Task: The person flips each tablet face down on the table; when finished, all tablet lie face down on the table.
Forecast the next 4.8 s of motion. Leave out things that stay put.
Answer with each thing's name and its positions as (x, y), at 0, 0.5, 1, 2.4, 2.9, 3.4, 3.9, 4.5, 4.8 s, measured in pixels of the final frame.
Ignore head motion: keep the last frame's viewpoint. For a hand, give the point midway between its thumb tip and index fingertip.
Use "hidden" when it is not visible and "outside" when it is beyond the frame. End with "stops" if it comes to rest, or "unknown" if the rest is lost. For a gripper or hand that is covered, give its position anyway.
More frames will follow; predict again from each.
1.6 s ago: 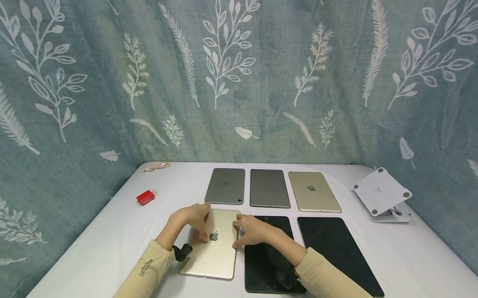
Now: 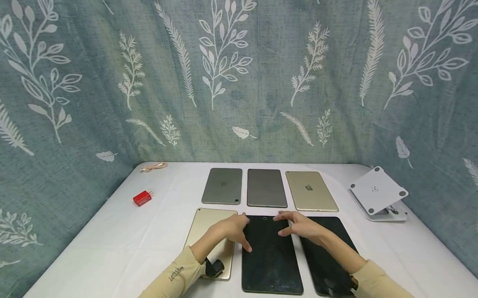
space gray tablet: (271, 253) (273, 255) (271, 252) (280, 239) (271, 242) (261, 249) (268, 251) stops
left hand: (256, 233) (257, 232) (254, 232) (283, 225) (271, 207) (248, 223) (249, 232) (253, 243) (257, 240)

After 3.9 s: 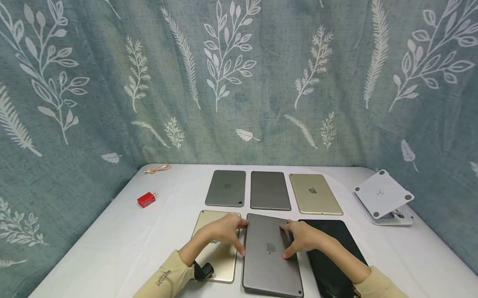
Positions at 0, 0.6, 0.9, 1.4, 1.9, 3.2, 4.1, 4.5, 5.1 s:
dark gray tablet: (337, 257) (337, 257) (337, 257) (337, 257) (338, 259) (360, 250) (345, 248) (332, 248) hidden
left hand: (252, 234) (256, 246) (260, 243) (300, 242) (311, 252) (336, 254) (343, 218) (323, 213) unknown
right hand: (285, 238) (286, 238) (289, 234) (325, 226) (345, 233) (366, 209) (347, 216) (332, 229) unknown

